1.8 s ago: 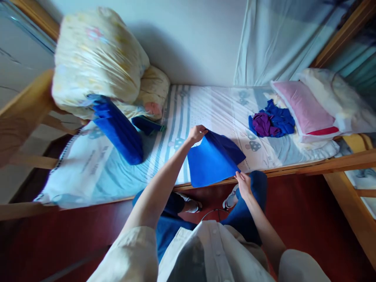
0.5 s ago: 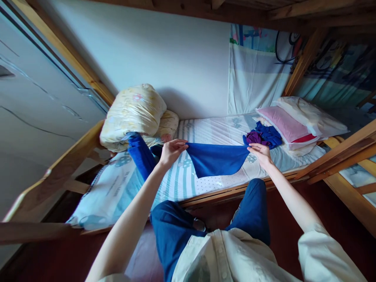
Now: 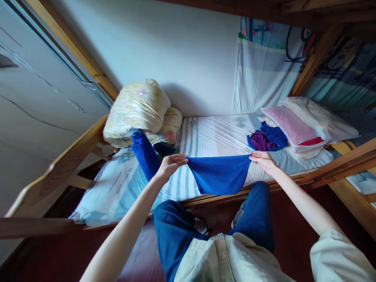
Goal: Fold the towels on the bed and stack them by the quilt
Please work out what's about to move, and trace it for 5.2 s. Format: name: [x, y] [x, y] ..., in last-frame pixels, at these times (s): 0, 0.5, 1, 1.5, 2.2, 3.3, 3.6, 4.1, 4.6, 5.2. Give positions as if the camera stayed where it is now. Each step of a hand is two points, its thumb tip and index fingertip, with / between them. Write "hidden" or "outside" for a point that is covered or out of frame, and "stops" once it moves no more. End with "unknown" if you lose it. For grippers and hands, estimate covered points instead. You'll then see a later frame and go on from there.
blue square towel: [220, 174] [213, 143] [213, 160] [215, 167] [215, 171] [214, 171] [214, 172] [213, 171] [212, 170] [211, 168]
left hand: [189, 160]/[187, 157] [189, 133]/[187, 131] [196, 175]/[197, 174] [196, 188]/[196, 186] [199, 186]/[193, 189] [198, 157]/[192, 158] [197, 157]/[193, 157] [195, 155]/[191, 154] [206, 160]/[203, 156] [208, 169]/[204, 163]
right hand: [247, 158]/[249, 153] [235, 132]/[238, 129] [231, 168]/[233, 166] [234, 181]/[236, 180] unknown

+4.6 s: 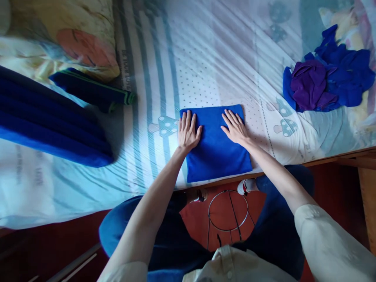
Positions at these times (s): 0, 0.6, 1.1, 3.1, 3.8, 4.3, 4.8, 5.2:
blue square towel: [215, 143] [213, 140] [213, 141] [221, 149] [221, 151] [219, 146] [219, 144] [220, 150]
left hand: [202, 125]/[196, 112] [206, 143]/[199, 129] [207, 158]/[201, 146] [193, 176]/[194, 177] [192, 179]/[192, 183] [191, 174]/[192, 171] [190, 170]/[189, 168] [189, 171]/[189, 171]
right hand: [223, 123]/[222, 110] [222, 141]/[221, 127] [221, 157]/[221, 143] [249, 165]/[251, 168] [252, 169]/[249, 168] [250, 165]/[248, 161] [247, 159]/[248, 158] [249, 160]/[250, 160]

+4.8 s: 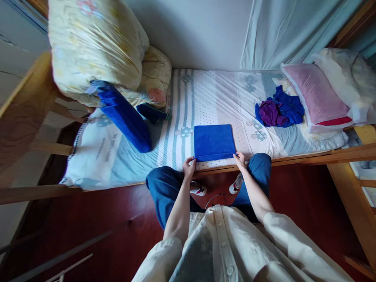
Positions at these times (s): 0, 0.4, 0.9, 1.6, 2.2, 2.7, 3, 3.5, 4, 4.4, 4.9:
left hand: [195, 158]/[194, 159] [194, 161]/[194, 161] [196, 162]/[195, 162] [194, 162]/[195, 163] [193, 160]/[195, 163] [194, 160]/[194, 163] [194, 159]/[194, 163] [198, 160]/[199, 158] [199, 167]/[203, 159] [198, 165]/[202, 158] [196, 168]/[202, 162]
right hand: [232, 153]/[234, 153] [234, 154]/[235, 155] [232, 155]/[233, 156] [232, 155]/[233, 157] [233, 155]/[234, 157] [233, 154]/[233, 157] [232, 154]/[234, 156] [232, 153]/[230, 152] [233, 161]/[227, 156] [232, 158]/[228, 154] [235, 160]/[229, 158]

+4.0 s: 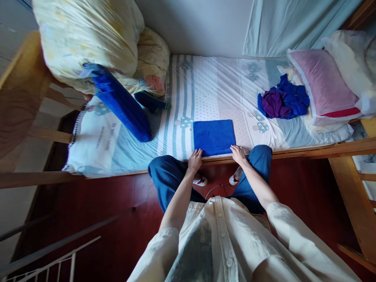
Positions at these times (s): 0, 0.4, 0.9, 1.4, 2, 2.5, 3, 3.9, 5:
left hand: [199, 158]/[203, 150] [198, 156]/[203, 149] [196, 158]/[202, 153] [195, 158]/[198, 152] [194, 151]/[194, 150] [193, 151]/[193, 151] [192, 150]/[192, 150] [192, 150]/[192, 151] [200, 158]/[200, 148]
right hand: [233, 153]/[228, 147] [233, 149]/[228, 146] [235, 151]/[230, 150] [234, 151]/[231, 148] [232, 146]/[233, 148] [234, 146]/[235, 149] [234, 145]/[234, 146] [234, 146]/[234, 147] [229, 153]/[226, 146]

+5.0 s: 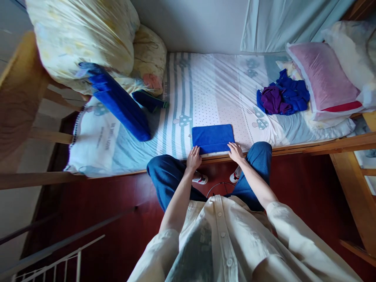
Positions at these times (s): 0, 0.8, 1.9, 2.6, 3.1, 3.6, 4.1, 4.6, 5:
left hand: [200, 156]/[200, 146] [196, 154]/[201, 146] [194, 152]/[194, 149] [193, 152]/[193, 151] [193, 152]/[192, 152] [193, 152]/[190, 153] [194, 152]/[194, 151] [196, 155]/[196, 148] [194, 151]/[194, 146]
right hand: [229, 150]/[226, 144] [233, 147]/[228, 144] [233, 146]/[233, 146] [235, 145]/[234, 147] [234, 146]/[234, 146] [234, 145]/[236, 146] [234, 145]/[233, 145] [233, 149]/[230, 141] [234, 145]/[231, 140]

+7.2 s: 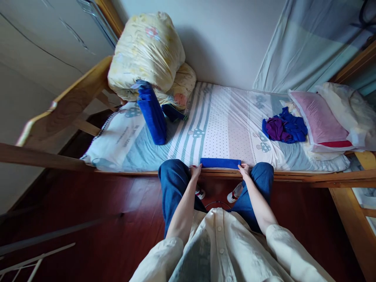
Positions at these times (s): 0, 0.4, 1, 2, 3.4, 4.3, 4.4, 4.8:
blue square towel: [220, 163] [220, 163] [219, 160] [198, 143] [163, 101] stops
right hand: [236, 163]/[240, 164] [238, 164]/[240, 164] [226, 161]/[230, 149] [193, 138]/[200, 138] [152, 93]/[160, 90] [154, 97]/[161, 90] [157, 100]/[164, 92] [179, 115]/[187, 105]

